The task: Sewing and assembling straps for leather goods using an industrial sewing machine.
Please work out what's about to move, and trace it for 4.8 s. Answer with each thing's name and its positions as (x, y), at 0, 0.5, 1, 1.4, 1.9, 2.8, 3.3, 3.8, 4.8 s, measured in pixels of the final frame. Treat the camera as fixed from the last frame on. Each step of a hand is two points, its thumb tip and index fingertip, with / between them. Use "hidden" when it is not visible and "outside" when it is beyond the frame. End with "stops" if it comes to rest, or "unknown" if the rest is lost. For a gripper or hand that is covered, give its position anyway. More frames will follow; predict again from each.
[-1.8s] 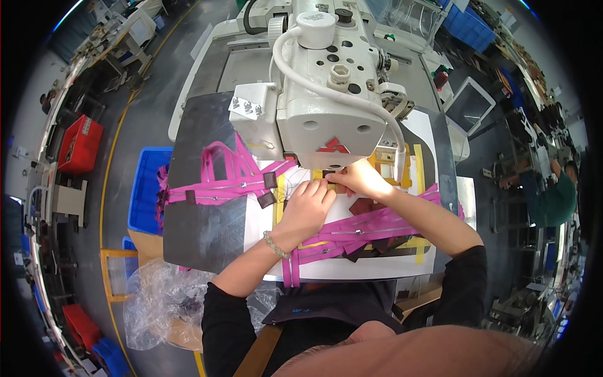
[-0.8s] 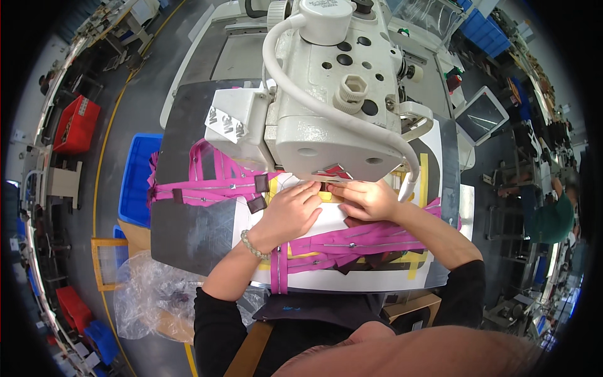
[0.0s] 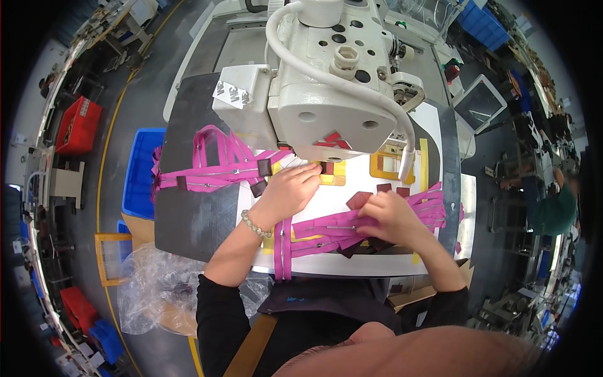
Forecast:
pink zipper strip: (377, 219) (379, 222) (379, 220) (379, 221) (388, 173) stops
yellow template frame: (390, 165) (390, 165) (390, 165) (390, 165) (390, 165) (390, 165) (393, 152) (330, 171) (321, 168)
left hand: (316, 187)/(316, 181) (318, 187)/(318, 181) (317, 186)/(320, 179) (318, 186)/(320, 179) (322, 189)/(331, 176) (337, 202)/(336, 171) (333, 203)/(333, 172) (330, 205)/(326, 197) (334, 213)/(337, 200)
right hand: (363, 229)/(365, 218) (368, 240)/(370, 233) (362, 255)/(361, 236) (362, 244)/(364, 237) (374, 168)/(373, 166) (408, 189)/(396, 165) (406, 163)/(403, 148) (360, 148)/(359, 141) (367, 183)/(354, 174)

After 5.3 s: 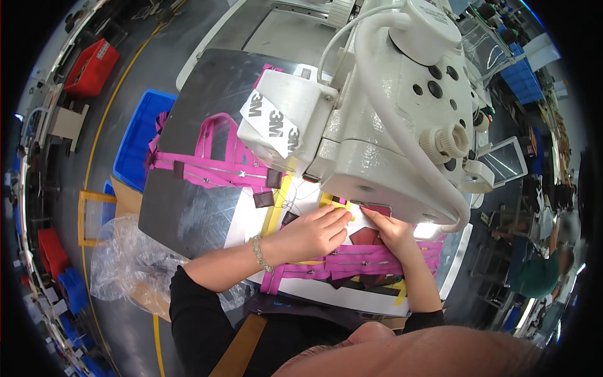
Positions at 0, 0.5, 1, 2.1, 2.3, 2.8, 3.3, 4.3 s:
left hand: (334, 239)/(338, 229) (332, 240)/(337, 229) (326, 243)/(335, 234) (327, 244)/(341, 230) (320, 248)/(333, 229) (325, 243)/(338, 235) (328, 247)/(345, 231) unknown
right hand: (379, 218)/(366, 207) (380, 222)/(369, 209) (374, 226)/(369, 210) (364, 232)/(358, 210) (367, 231)/(361, 208) (374, 224)/(369, 214) (376, 228)/(372, 218) (374, 223)/(371, 216)

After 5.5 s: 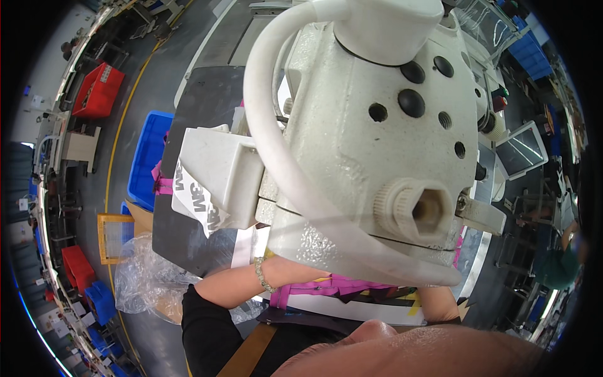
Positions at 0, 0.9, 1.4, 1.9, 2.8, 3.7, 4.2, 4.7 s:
pink zipper strip: hidden hidden hidden hidden hidden (407, 218) (409, 217) (403, 230)
left hand: (346, 263)/(350, 254) (341, 259)/(350, 251) (334, 258)/(352, 245) (335, 265)/(351, 255) (340, 260)/(342, 250) (332, 218)/(336, 207) (333, 223)/(344, 210) (325, 228)/(330, 211)
right hand: (380, 243)/(375, 223) (382, 235)/(373, 217) (380, 234)/(376, 221) (380, 235)/(372, 216) (381, 233)/(375, 223) (373, 228)/(365, 219) (366, 230)/(363, 219) (365, 232)/(361, 223)

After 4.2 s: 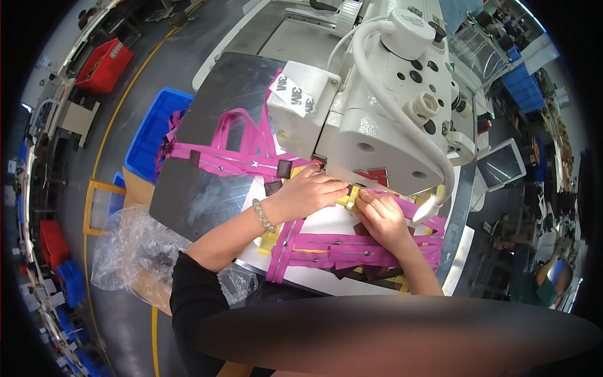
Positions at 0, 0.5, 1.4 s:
pink zipper strip: (399, 204) (394, 215) (432, 218)
yellow template frame: (345, 194) (342, 202) (340, 206)
left hand: (333, 203)/(343, 192) (325, 206)/(331, 192) (319, 206)/(325, 198)

